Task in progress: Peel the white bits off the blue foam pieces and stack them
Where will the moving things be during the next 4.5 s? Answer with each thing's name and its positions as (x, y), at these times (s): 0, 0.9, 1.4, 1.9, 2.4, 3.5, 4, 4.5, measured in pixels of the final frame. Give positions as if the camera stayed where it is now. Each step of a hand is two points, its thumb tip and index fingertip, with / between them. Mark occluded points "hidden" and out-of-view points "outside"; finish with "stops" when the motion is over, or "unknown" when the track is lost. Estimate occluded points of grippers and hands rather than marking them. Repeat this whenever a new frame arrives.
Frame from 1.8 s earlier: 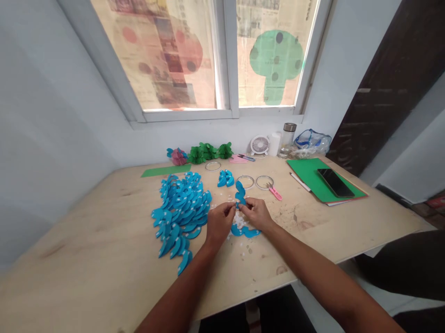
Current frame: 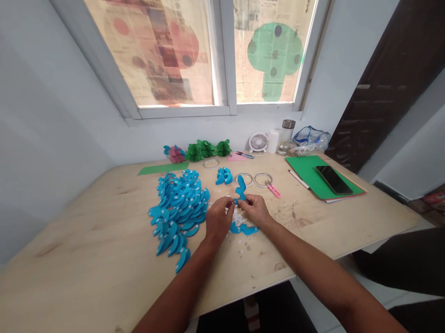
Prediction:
blue S-shaped foam piece: (240, 191) (240, 191) (245, 187) (245, 188) (241, 191) (240, 191) (240, 191) (255, 182)
left hand: (232, 205)/(234, 204) (232, 204)/(233, 206) (233, 207)/(235, 210) (225, 202)/(228, 203) (235, 207)/(234, 199) (237, 207)/(235, 202) (237, 207)/(236, 202) (240, 228)/(245, 225)
right hand: (238, 202)/(240, 209) (238, 202)/(239, 209) (241, 197)/(241, 205) (241, 198)/(242, 206) (238, 201)/(240, 208) (240, 201)/(239, 204) (240, 200)/(239, 203) (254, 188)/(253, 194)

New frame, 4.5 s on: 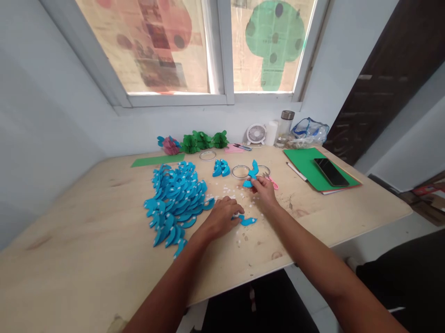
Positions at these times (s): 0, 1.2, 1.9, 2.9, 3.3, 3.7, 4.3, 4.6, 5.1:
blue S-shaped foam piece: (252, 174) (239, 182) (234, 186) (237, 183) (233, 190) stops
blue S-shaped foam piece: (243, 220) (223, 193) (224, 191) (224, 188) (228, 192) hidden hidden hidden hidden
left hand: (237, 220)/(242, 216) (227, 195)/(223, 191) (223, 191)/(222, 190) (223, 190)/(221, 192) (228, 194)/(225, 199) (230, 193)/(227, 198) (229, 192)/(226, 197) (229, 192)/(226, 197) (229, 192)/(226, 190)
right hand: (252, 180)/(251, 185) (239, 189)/(239, 196) (236, 194)/(233, 196) (238, 190)/(234, 194) (234, 194)/(234, 201) (232, 201)/(231, 205) stops

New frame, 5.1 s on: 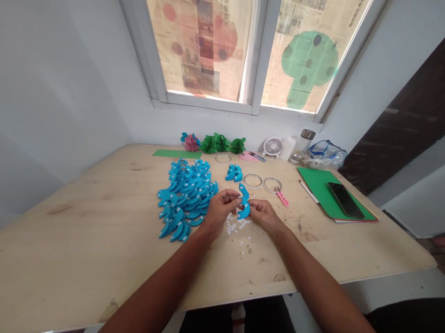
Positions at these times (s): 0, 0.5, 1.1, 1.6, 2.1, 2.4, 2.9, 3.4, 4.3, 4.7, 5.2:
blue S-shaped foam piece: (245, 201) (245, 202) (244, 201) (244, 201) (245, 201) (249, 204) (247, 206) (245, 209) (244, 212) stops
left hand: (243, 200)/(240, 198) (243, 200)/(240, 198) (242, 200)/(240, 199) (241, 199)/(240, 199) (243, 201)/(242, 200) (247, 205)/(246, 203) (243, 202)/(245, 200) (242, 201)/(244, 199) (240, 201)/(242, 205) stops
right hand: (245, 209)/(240, 212) (244, 209)/(241, 214) (246, 205)/(241, 212) (246, 205)/(241, 207) (248, 205)/(244, 210) (250, 201)/(248, 206) (250, 203)/(246, 206) (249, 206)/(244, 208) (247, 210)/(243, 212) stops

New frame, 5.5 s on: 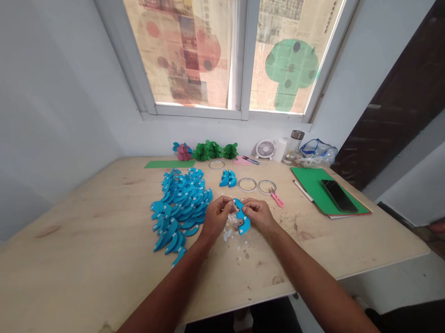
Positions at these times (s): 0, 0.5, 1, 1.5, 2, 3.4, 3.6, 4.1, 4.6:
left hand: (234, 203)/(235, 206) (234, 202)/(234, 198) (234, 205)/(235, 202) (235, 203)/(235, 203) (234, 205)/(235, 203) (234, 218)/(240, 208) stops

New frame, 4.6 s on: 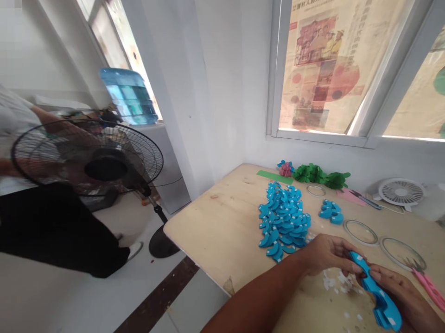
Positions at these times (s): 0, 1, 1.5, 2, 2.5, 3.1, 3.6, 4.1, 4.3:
blue S-shaped foam piece: (371, 286) (374, 283) (386, 284) (382, 285) (375, 284) (384, 282) (376, 279) (378, 283) (376, 279)
left hand: (362, 276)/(366, 258) (371, 275)/(367, 261) (383, 271)/(376, 260) (381, 272)/(375, 260) (372, 273)/(365, 261) (326, 222)/(305, 190) unknown
right hand: (368, 273)/(362, 274) (370, 271)/(363, 279) (382, 270)/(377, 275) (379, 270)/(374, 277) (372, 266)/(361, 275) (379, 266)/(368, 266) (376, 266)/(363, 263) (375, 268)/(366, 269) (376, 266)/(365, 267)

